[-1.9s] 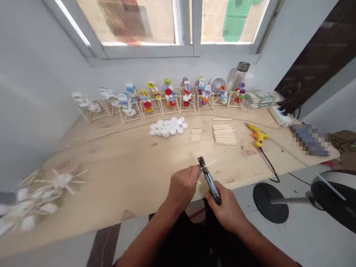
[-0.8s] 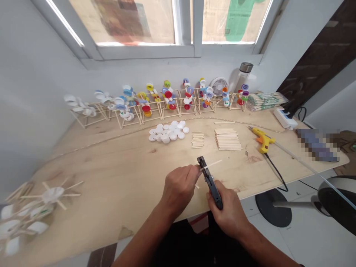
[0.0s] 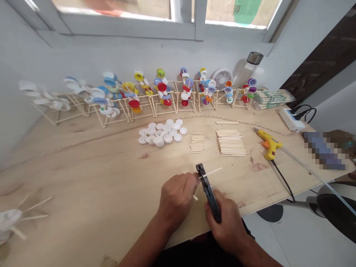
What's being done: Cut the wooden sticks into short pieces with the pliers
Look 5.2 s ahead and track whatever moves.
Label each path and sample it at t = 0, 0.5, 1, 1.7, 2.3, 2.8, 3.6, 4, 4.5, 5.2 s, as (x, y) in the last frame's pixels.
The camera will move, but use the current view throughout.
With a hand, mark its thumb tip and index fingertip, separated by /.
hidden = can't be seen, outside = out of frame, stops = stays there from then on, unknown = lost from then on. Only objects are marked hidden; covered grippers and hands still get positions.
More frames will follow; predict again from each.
black pliers: (209, 191) (210, 190) (213, 191) (218, 218) (217, 230) (217, 237) (218, 239) (214, 228) (212, 225) (212, 220)
thin wooden stick: (210, 173) (208, 173) (212, 175) (222, 208) (221, 226) (220, 241) (219, 238) (215, 222) (212, 214) (211, 210)
short wooden stick piece: (195, 197) (196, 200) hidden hidden hidden outside outside outside (186, 260) (187, 248)
left hand: (198, 181)/(198, 182) (193, 185)/(196, 179) (191, 191)/(196, 186) (200, 231)/(206, 219) (197, 252)/(202, 252) (197, 266)/outside (201, 264)/outside (199, 244)/(199, 246) (193, 236)/(197, 239) (198, 229)/(200, 227)
right hand: (208, 207)/(210, 209) (209, 210)/(210, 212) (212, 216)/(211, 214) (223, 243)/(220, 237) (226, 254)/(220, 239) (228, 261)/(219, 244) (225, 260)/(218, 248) (221, 251)/(222, 250) (220, 247)/(219, 242) (219, 241)/(222, 241)

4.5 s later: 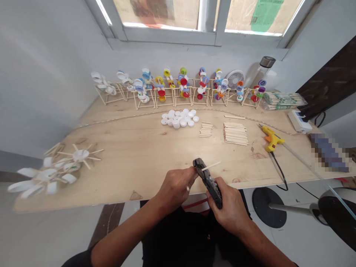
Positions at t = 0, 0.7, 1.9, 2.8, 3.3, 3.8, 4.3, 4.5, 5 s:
black pliers: (208, 182) (209, 180) (204, 169) (204, 170) (202, 172) (205, 169) (207, 166) (211, 163) (215, 168)
thin wooden stick: (209, 167) (209, 164) (205, 154) (205, 151) (204, 153) (204, 150) (207, 149) (213, 146) (218, 152)
short wooden stick piece: (188, 188) (189, 183) (189, 171) (189, 166) (187, 168) (188, 164) (190, 167) (196, 164) (201, 172)
left hand: (194, 176)/(197, 180) (198, 172)/(200, 175) (196, 161)/(197, 163) (195, 154)/(196, 160) (192, 156)/(195, 160) (192, 154)/(193, 159) (197, 156)/(198, 155) (202, 152)/(202, 151) (206, 157)/(206, 157)
right hand: (212, 196)/(212, 193) (212, 194)/(214, 194) (205, 182)/(206, 183) (205, 180)/(205, 180) (207, 178)/(205, 183) unknown

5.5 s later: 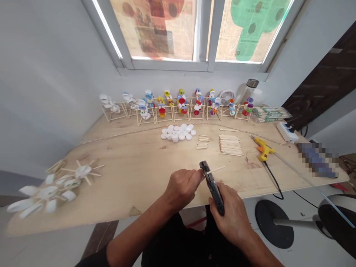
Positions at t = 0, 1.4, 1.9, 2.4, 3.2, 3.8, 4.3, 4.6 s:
black pliers: (212, 186) (208, 187) (210, 190) (211, 192) (210, 190) (207, 183) (204, 180) (204, 177)
thin wooden stick: (214, 171) (209, 172) (213, 176) (216, 180) (214, 178) (209, 169) (205, 165) (205, 162)
short wooden stick piece: hidden (186, 180) (191, 194) hidden hidden (191, 185) (186, 174) (188, 172)
left hand: (200, 177)/(201, 182) (199, 177)/(201, 186) (197, 181)/(197, 188) (199, 183)/(195, 191) (198, 182)/(194, 191) (197, 174)/(196, 178) (195, 169)/(196, 175) (195, 166)/(196, 171)
right hand: (214, 201)/(210, 193) (211, 201)/(208, 197) (212, 202)/(208, 194) (213, 204)/(209, 191) (213, 203)/(209, 191) (210, 196)/(210, 196) (206, 193)/(206, 192) (205, 188)/(206, 189)

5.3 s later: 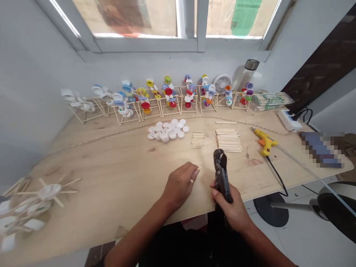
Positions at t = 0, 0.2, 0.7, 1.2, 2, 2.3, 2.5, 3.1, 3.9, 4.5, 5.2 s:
black pliers: (222, 176) (240, 178) (245, 182) (244, 184) (243, 182) (243, 183) (243, 184) (242, 183) (241, 183) (242, 183) (244, 185)
thin wooden stick: (197, 170) (216, 169) hidden hidden hidden hidden hidden hidden hidden hidden hidden
short wooden stick piece: (192, 181) (212, 177) hidden hidden hidden hidden hidden hidden hidden hidden hidden
left hand: (198, 172)/(198, 175) (213, 171)/(212, 172) (217, 171)/(217, 169) (203, 159)/(201, 159) (202, 140)/(200, 140) (200, 142)/(200, 143) (199, 150)/(199, 151) (201, 152)/(202, 151) (205, 145)/(204, 144) (223, 156)/(225, 154) (223, 158)/(223, 158)
right hand: (214, 190)/(212, 188) (230, 189)/(227, 186) (236, 191)/(232, 189) (236, 195)/(231, 191) (236, 194)/(230, 191) (236, 195)/(231, 191) (236, 196)/(232, 191) (236, 197)/(231, 192) (235, 196)/(230, 192) (236, 197)/(231, 192) (238, 200)/(233, 195)

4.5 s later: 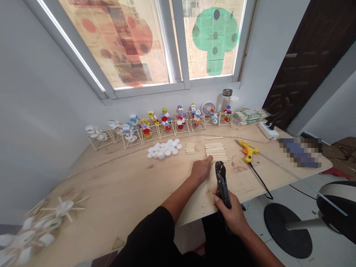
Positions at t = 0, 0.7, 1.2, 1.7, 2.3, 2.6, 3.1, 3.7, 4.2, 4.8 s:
black pliers: (222, 185) (223, 186) (224, 189) (223, 189) (223, 193) (222, 191) (200, 155) (184, 149) (190, 147) (191, 146)
thin wooden stick: (218, 161) (213, 165) (188, 172) (184, 173) (181, 175) (183, 176) (177, 157) (182, 155) stops
left hand: (210, 166)/(212, 164) (208, 166)/(209, 167) (192, 183)/(192, 184) unknown
right hand: (216, 197)/(214, 195) (218, 200)/(215, 197) (217, 202)/(216, 197) (215, 203)/(215, 198) (214, 206)/(215, 200) (214, 205)/(214, 199) (188, 166)/(191, 158) (178, 160)/(179, 156) (183, 157)/(184, 153) (183, 157)/(185, 152)

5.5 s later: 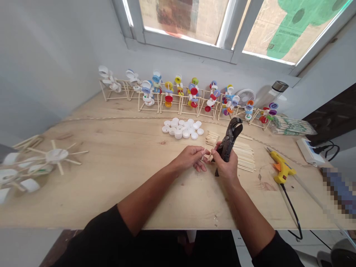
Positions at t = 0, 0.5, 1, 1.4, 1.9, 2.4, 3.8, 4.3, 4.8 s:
left hand: (210, 153)/(210, 158) (212, 154)/(210, 164) (213, 158)/(208, 163) (214, 161)/(208, 165) (213, 162)/(211, 168) (213, 162)/(211, 168) (213, 161)/(210, 167) stops

